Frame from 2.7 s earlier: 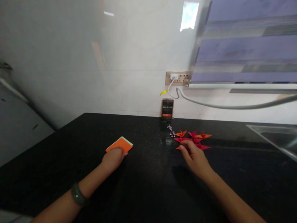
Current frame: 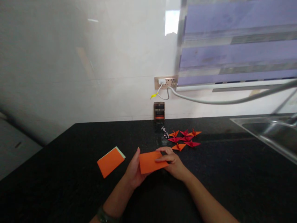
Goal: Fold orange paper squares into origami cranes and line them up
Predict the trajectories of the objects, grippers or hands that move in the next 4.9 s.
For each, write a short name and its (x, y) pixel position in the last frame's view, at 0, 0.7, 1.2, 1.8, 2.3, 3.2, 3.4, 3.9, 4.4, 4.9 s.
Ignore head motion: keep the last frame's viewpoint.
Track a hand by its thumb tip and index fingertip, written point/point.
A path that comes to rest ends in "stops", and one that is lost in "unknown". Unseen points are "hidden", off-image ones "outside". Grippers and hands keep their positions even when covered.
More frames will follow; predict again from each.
orange paper square: (153, 162) (156, 155) (156, 157) (155, 158) (156, 158) (155, 158) (156, 159) (157, 167) (157, 160) (158, 159)
left hand: (143, 149)/(154, 154) (153, 154)/(154, 148) (154, 154)/(152, 150) (152, 154)/(151, 150) (152, 155)/(152, 151) (152, 155)/(153, 152) (152, 156)/(153, 152) (155, 164)/(156, 167) (155, 158)/(155, 163) (156, 161)/(155, 165)
right hand: (158, 164)/(155, 161) (160, 155)/(163, 157) (161, 154)/(164, 148) (162, 151)/(164, 157) (162, 151)/(164, 158) (158, 157)/(158, 155) (160, 155)/(159, 156) (159, 161)/(161, 164) (156, 160)/(157, 162) (162, 154)/(162, 157)

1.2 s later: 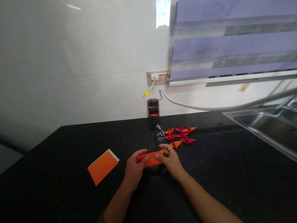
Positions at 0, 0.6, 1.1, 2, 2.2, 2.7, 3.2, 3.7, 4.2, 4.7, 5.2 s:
orange paper square: (151, 159) (151, 159) (152, 159) (151, 159) (152, 160) (153, 169) (153, 161) (154, 160) (153, 169) (151, 165) (148, 166)
left hand: (149, 156)/(147, 150) (148, 155)/(146, 151) (147, 156)/(147, 151) (147, 156)/(148, 153) (148, 157)/(148, 153) (151, 166)/(152, 169) (150, 160)/(151, 164) (151, 162)/(151, 167) (150, 165)/(153, 169) (145, 161)/(146, 154) (140, 156)/(141, 159)
right hand: (156, 154)/(160, 148) (157, 152)/(160, 157) (158, 152)/(160, 158) (153, 158)/(154, 156) (155, 156)/(155, 157) (155, 162)/(157, 165) (152, 162)/(153, 163) (157, 154)/(158, 157) (155, 165)/(153, 169) (157, 161)/(155, 165) (159, 156)/(158, 155)

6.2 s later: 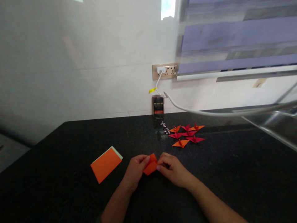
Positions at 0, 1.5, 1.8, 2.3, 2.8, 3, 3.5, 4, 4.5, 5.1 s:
orange paper square: (151, 165) (157, 169) (157, 173) (154, 168) (153, 167) (156, 170) (155, 167) (155, 167) (156, 171) (156, 168)
left hand: (151, 157)/(153, 160) (157, 162)/(160, 163) (157, 164)/(161, 169) (155, 161)/(157, 166) (154, 159)/(156, 165) (156, 162)/(158, 169) (153, 161)/(156, 167) (153, 159)/(157, 164) (156, 163)/(157, 166) (153, 162)/(156, 162)
right hand: (158, 168)/(158, 170) (160, 159)/(158, 163) (160, 162)/(159, 167) (156, 164)/(158, 167) (157, 162)/(160, 168) (158, 162)/(158, 163) (159, 162)/(159, 165) (157, 160)/(158, 165) (160, 164)/(160, 168) (157, 162)/(158, 165)

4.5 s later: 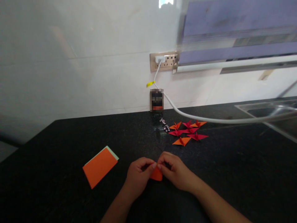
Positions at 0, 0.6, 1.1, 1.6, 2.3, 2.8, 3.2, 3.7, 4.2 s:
orange paper square: (156, 173) (155, 170) (156, 169) (153, 166) (159, 175) (154, 163) (155, 169) (161, 167) (160, 161)
left hand: (155, 164)/(157, 167) (153, 163)/(155, 163) (152, 162)/(154, 162) (150, 159)/(150, 158) (155, 165)/(157, 170) (149, 158)/(150, 160) (152, 160)/(153, 162) (155, 164)/(154, 169) (153, 162)/(155, 163)
right hand: (160, 165)/(160, 169) (157, 163)/(158, 166) (158, 163)/(157, 166) (160, 156)/(158, 158) (159, 162)/(158, 168) (158, 159)/(159, 162) (157, 166)/(161, 172) (161, 156)/(161, 162) (162, 153)/(163, 161)

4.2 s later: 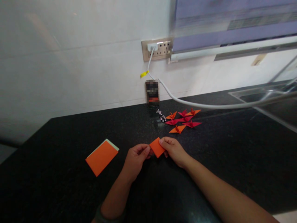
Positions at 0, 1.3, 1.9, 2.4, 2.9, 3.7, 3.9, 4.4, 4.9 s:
orange paper square: (157, 147) (152, 156) (152, 155) (149, 158) (145, 158) (147, 159) stops
right hand: (159, 140)/(160, 147) (154, 167)/(149, 147) (157, 149)/(158, 149) (158, 150)/(150, 149) (157, 156)/(148, 155) (154, 153)/(152, 151) (153, 152)/(155, 154) (154, 154)/(157, 157) (155, 154)/(157, 156)

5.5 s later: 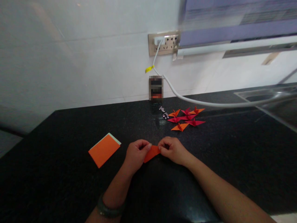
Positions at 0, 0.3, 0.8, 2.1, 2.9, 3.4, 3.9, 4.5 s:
orange paper square: (152, 153) (150, 148) (160, 156) (158, 148) (153, 153) (154, 155) (154, 150) (154, 149)
left hand: (152, 145)/(151, 147) (147, 139)/(146, 141) (159, 149)/(158, 154) (155, 145)/(156, 146) (152, 146)/(153, 146) (154, 146)/(153, 148) (153, 143)/(151, 144) (152, 143)/(150, 144)
right hand: (161, 148)/(160, 151) (162, 139)/(162, 142) (160, 139)/(161, 147) (159, 144)/(156, 138) (162, 150)/(152, 150) (163, 150)/(152, 152) (154, 149)/(157, 149) (155, 145)/(157, 148)

